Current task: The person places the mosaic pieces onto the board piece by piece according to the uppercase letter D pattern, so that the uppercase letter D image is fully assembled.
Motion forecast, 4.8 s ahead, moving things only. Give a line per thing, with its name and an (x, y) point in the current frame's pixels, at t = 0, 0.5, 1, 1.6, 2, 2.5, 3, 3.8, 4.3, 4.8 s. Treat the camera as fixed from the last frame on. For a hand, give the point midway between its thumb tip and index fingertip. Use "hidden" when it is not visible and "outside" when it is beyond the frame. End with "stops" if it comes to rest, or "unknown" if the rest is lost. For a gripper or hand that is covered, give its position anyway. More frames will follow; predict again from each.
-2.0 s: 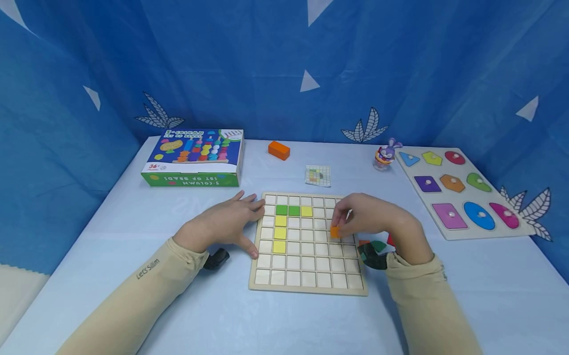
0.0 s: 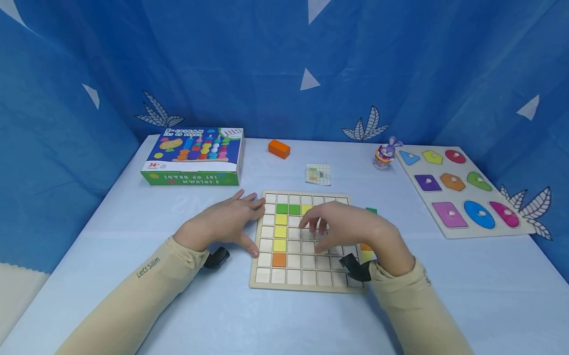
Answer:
orange square tile: (365, 247) (365, 247) (365, 247) (363, 244) (363, 243) (365, 239) (351, 229) (308, 247) (296, 258) (295, 260)
right hand: (306, 243) (341, 236) (365, 241) (370, 244) (369, 242) (368, 240) (350, 229) (308, 248) (294, 260) (296, 265)

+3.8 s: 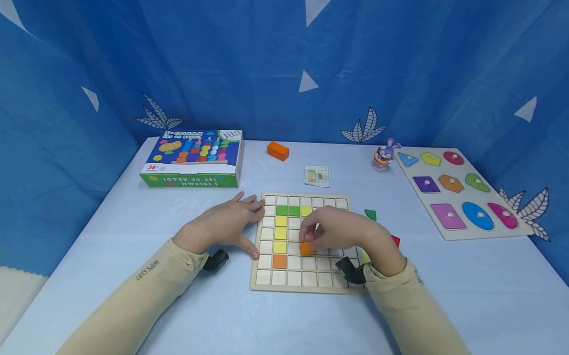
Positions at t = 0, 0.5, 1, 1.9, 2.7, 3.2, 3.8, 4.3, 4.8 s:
orange square tile: (307, 248) (295, 260) stops
yellow quarter-circle tile: (365, 257) (365, 257) (365, 257) (365, 257) (365, 257) (370, 261) (370, 265) (374, 255) (353, 240)
right hand: (306, 250) (293, 261) (295, 266) (317, 251) (371, 265) (372, 264) (369, 271) (372, 265) (351, 247)

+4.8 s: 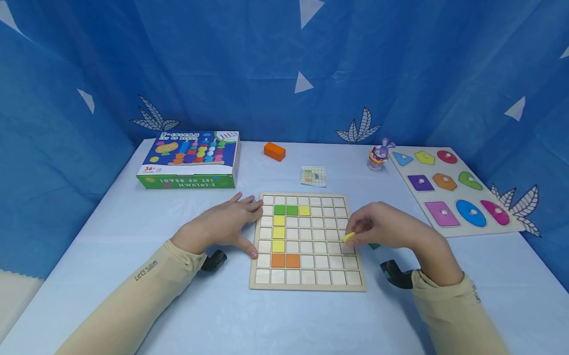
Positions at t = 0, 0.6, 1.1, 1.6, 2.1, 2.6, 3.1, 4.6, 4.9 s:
yellow quarter-circle tile: (349, 238) (322, 246) (311, 257) stops
right hand: (348, 245) (323, 250) (312, 263) (311, 263) (310, 266) (314, 260) (351, 224) (364, 217) (369, 212)

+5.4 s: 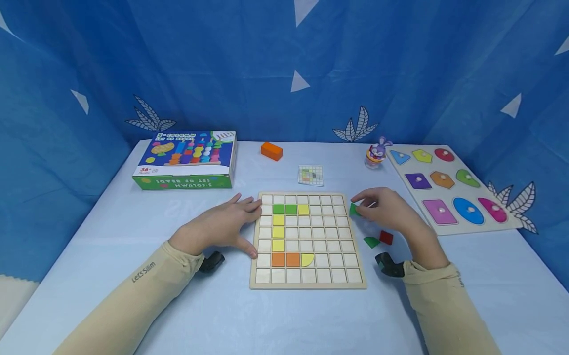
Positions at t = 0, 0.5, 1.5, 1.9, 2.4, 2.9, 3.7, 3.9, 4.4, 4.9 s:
green quarter-circle tile: (355, 210) (329, 217) (317, 220) stops
red square tile: (386, 238) (386, 238) (386, 238) (386, 238) (386, 238) (386, 238) (386, 237) (386, 237) (385, 235) (371, 227)
right hand: (355, 207) (330, 217) (319, 224) (319, 225) (327, 223) (367, 233) (384, 243) (385, 243) (384, 241) (368, 233)

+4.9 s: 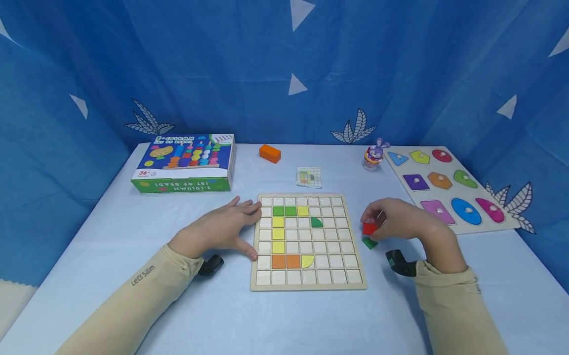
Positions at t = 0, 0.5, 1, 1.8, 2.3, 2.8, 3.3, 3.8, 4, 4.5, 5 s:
red square tile: (369, 228) (340, 232) (321, 233) stops
green quarter-circle tile: (370, 243) (370, 243) (370, 243) (370, 243) (370, 243) (370, 243) (370, 243) (367, 230) (369, 231) (369, 235) hidden
right hand: (367, 235) (336, 236) (319, 237) (316, 237) (326, 235) (361, 240) (371, 248) (370, 235) (370, 237) (370, 240) unknown

